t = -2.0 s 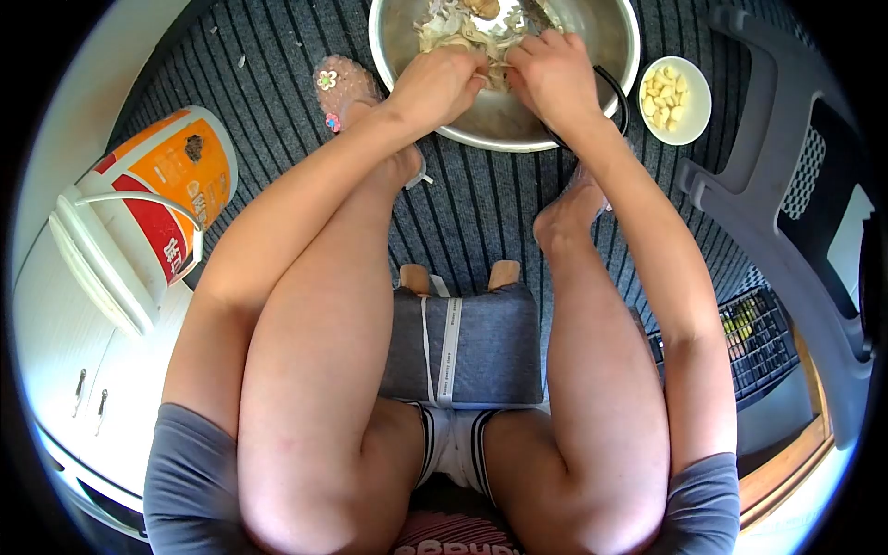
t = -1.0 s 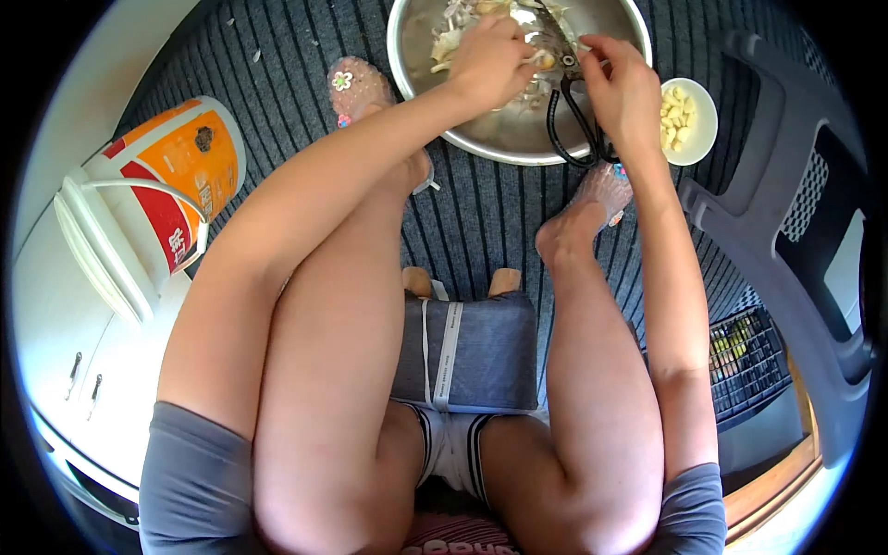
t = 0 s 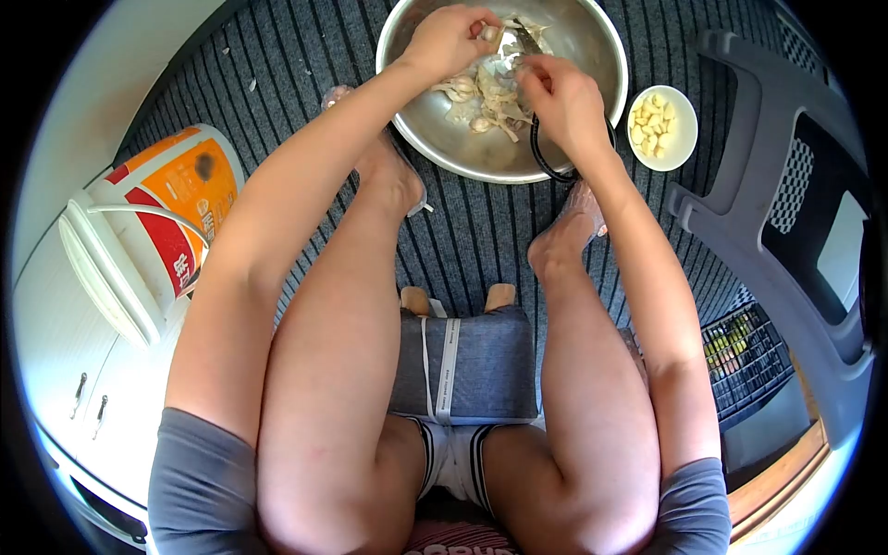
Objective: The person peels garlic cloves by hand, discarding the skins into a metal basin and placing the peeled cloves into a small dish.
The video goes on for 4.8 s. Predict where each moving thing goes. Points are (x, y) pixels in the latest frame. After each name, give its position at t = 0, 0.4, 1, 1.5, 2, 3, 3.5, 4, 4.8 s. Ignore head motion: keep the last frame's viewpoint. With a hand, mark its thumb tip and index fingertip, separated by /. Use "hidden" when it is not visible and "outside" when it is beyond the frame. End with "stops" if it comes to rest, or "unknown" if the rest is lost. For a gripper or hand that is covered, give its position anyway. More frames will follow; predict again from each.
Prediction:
garlic clove: (490, 33) (509, 72) (516, 93) (515, 93) (506, 93) (528, 95) (522, 80) (507, 92) (514, 95)
left hand: (496, 46)/(496, 29) (505, 69)/(503, 59) (506, 102)/(502, 93) (498, 90)/(497, 87) (502, 90)/(504, 91) (513, 102)/(504, 95) (508, 91)/(511, 93) (493, 101)/(497, 100) (509, 81)/(510, 85)
right hand: (521, 75)/(533, 65) (499, 78)/(508, 82) (527, 74)/(505, 89) (523, 76)/(506, 86) (519, 95)/(513, 80) (532, 101)/(527, 80) (548, 98)/(534, 75) (513, 101)/(516, 89) (525, 94)/(524, 85)

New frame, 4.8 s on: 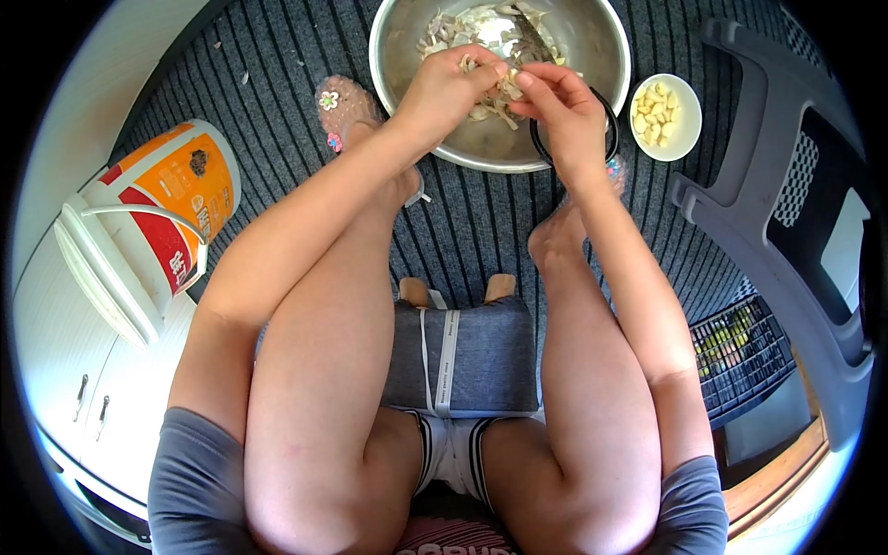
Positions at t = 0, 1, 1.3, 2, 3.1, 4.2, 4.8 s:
garlic clove: (512, 82) (503, 68) (545, 68) hidden hidden hidden hidden
garlic clove: hidden hidden hidden (504, 62) (513, 56) (517, 67) (526, 79)
left hand: (506, 67)/(508, 72) (501, 58)/(497, 58) (486, 45)/(491, 48) (496, 54)/(513, 51) (506, 65)/(501, 57) (502, 74)/(502, 71) (517, 69)/(501, 68)
right hand: (523, 80)/(523, 72) (518, 70)/(509, 63) (565, 64)/(546, 60) (561, 90)/(563, 71) (536, 54)/(517, 56) (525, 78)/(531, 59) (533, 71)/(523, 77)

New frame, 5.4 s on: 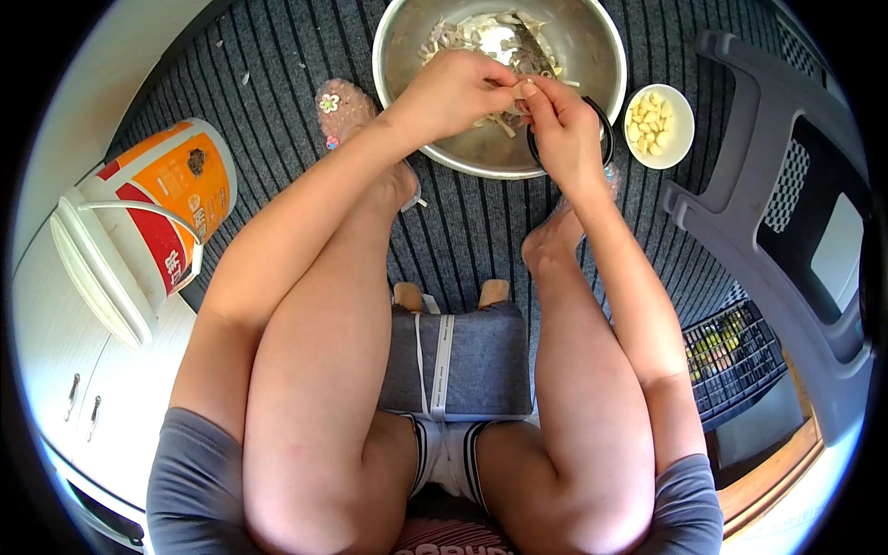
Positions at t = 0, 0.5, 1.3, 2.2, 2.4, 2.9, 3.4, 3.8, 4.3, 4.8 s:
garlic clove: (523, 90) (519, 88) (516, 100) (515, 96) (516, 94) (520, 88) (515, 92) (523, 91) (566, 88) (522, 85)
left hand: (513, 94)/(511, 86) (503, 80)/(505, 86) (506, 96)/(508, 90) (507, 82)/(502, 80) (514, 85)/(509, 85) (508, 78)/(510, 80) (507, 84)/(502, 84) (504, 80)/(503, 76) (497, 81)/(492, 75) (517, 98)/(511, 94)
right hand: (528, 89)/(521, 84) (526, 90)/(515, 75) (524, 89)/(509, 95) (529, 90)/(521, 89) (522, 94)/(522, 91) (528, 90)/(528, 88) (519, 97)/(518, 79) (537, 89)/(526, 81) (580, 91)/(556, 72) (536, 91)/(519, 73)

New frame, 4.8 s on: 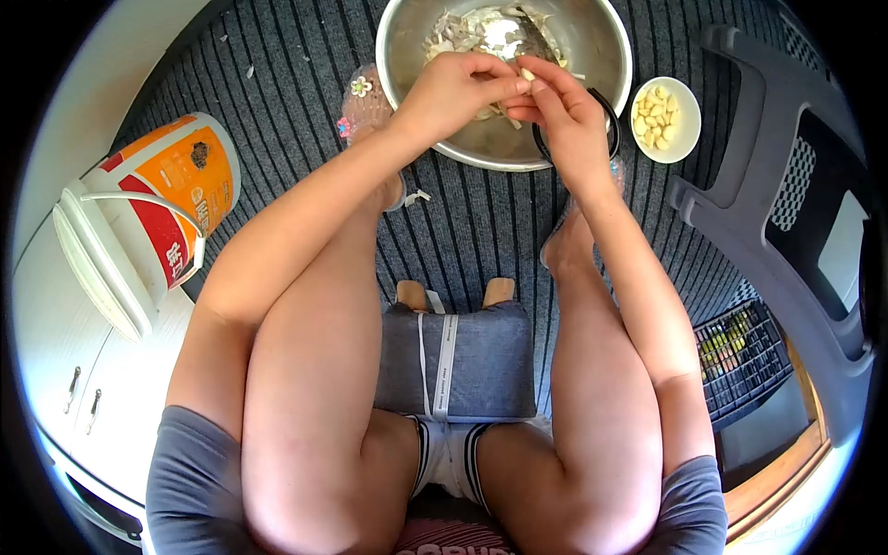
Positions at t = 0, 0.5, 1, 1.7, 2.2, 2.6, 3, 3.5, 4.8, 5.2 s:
garlic clove: (527, 75) (664, 111) hidden hidden hidden hidden hidden hidden hidden hidden
garlic clove: hidden (463, 84) (514, 85) (512, 100) (527, 78) (520, 81) (531, 94) (523, 98) (529, 103) (518, 109)
left hand: (523, 87)/(516, 84) (468, 55)/(482, 57) (516, 81)/(514, 62) (513, 94)/(516, 88) (487, 60)/(503, 63) (517, 84)/(517, 81) (520, 94)/(524, 105) (514, 90)/(520, 97) (518, 101)/(518, 103) (510, 103)/(513, 110)
right hand: (541, 81)/(524, 63) (668, 114)/(668, 103) (520, 101)/(520, 79) (517, 113)/(513, 99) (522, 90)/(517, 76) (526, 95)/(525, 72) (529, 112)/(528, 93) (540, 92)/(522, 85) (539, 117)/(537, 96) (533, 119)/(526, 97)

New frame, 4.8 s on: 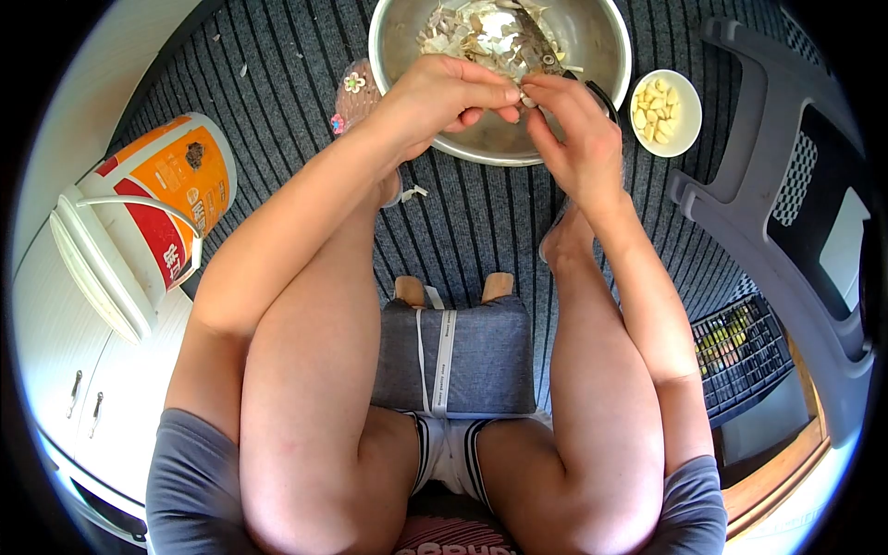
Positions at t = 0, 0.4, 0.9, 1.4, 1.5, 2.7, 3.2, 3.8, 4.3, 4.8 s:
garlic clove: (526, 97) (515, 103) (505, 86) (523, 93) (521, 96) (534, 94) (514, 96) (524, 98) (513, 93) (552, 89)
left hand: (515, 95)/(515, 98) (506, 98)/(510, 105) (492, 86)/(493, 91) (505, 93)/(503, 85) (504, 97)/(502, 88) (494, 95)/(486, 94) (509, 91)/(508, 89) (508, 82)/(515, 84) (508, 86)/(506, 86) (486, 82)/(485, 82)
right hand: (537, 112)/(534, 90) (530, 113)/(523, 92) (574, 75)/(554, 70) (534, 93)/(522, 88) (532, 96)/(520, 91) (545, 94)/(540, 79) (523, 103)/(523, 91) (540, 94)/(524, 88) (521, 91)/(513, 93) (570, 77)/(545, 74)

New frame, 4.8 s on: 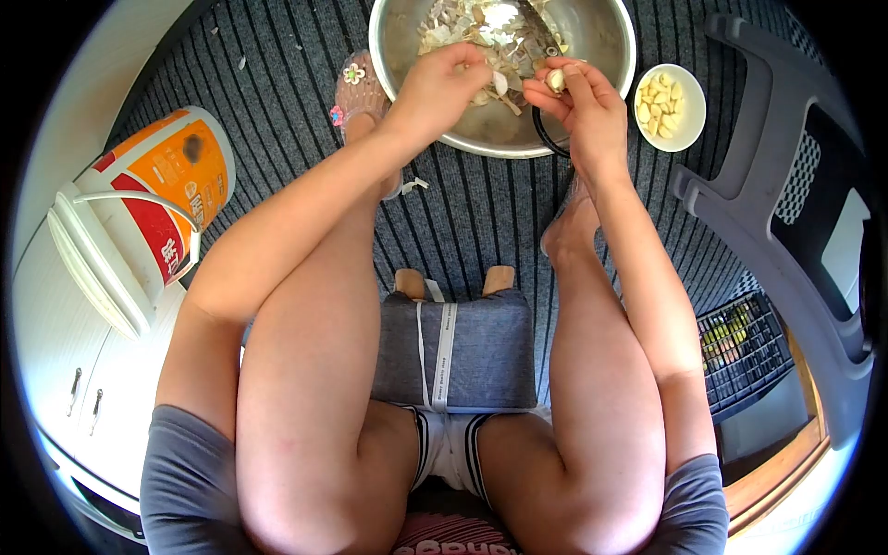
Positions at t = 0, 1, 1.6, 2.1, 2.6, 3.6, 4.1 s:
garlic clove: (555, 80) (519, 75) (518, 72) (506, 78) (496, 78) (534, 76) (527, 87)
left hand: (488, 72)/(486, 72) (513, 76)/(512, 69) (506, 61)/(507, 63) (503, 57)/(495, 68) (500, 54)/(500, 68) (503, 72)/(503, 64) (514, 89)/(517, 78)
right hand: (573, 68)/(548, 65) (519, 89)/(515, 67) (531, 70)/(523, 67) (517, 77)/(510, 69) (513, 80)/(527, 65) (539, 80)/(533, 72) (532, 90)/(525, 82)

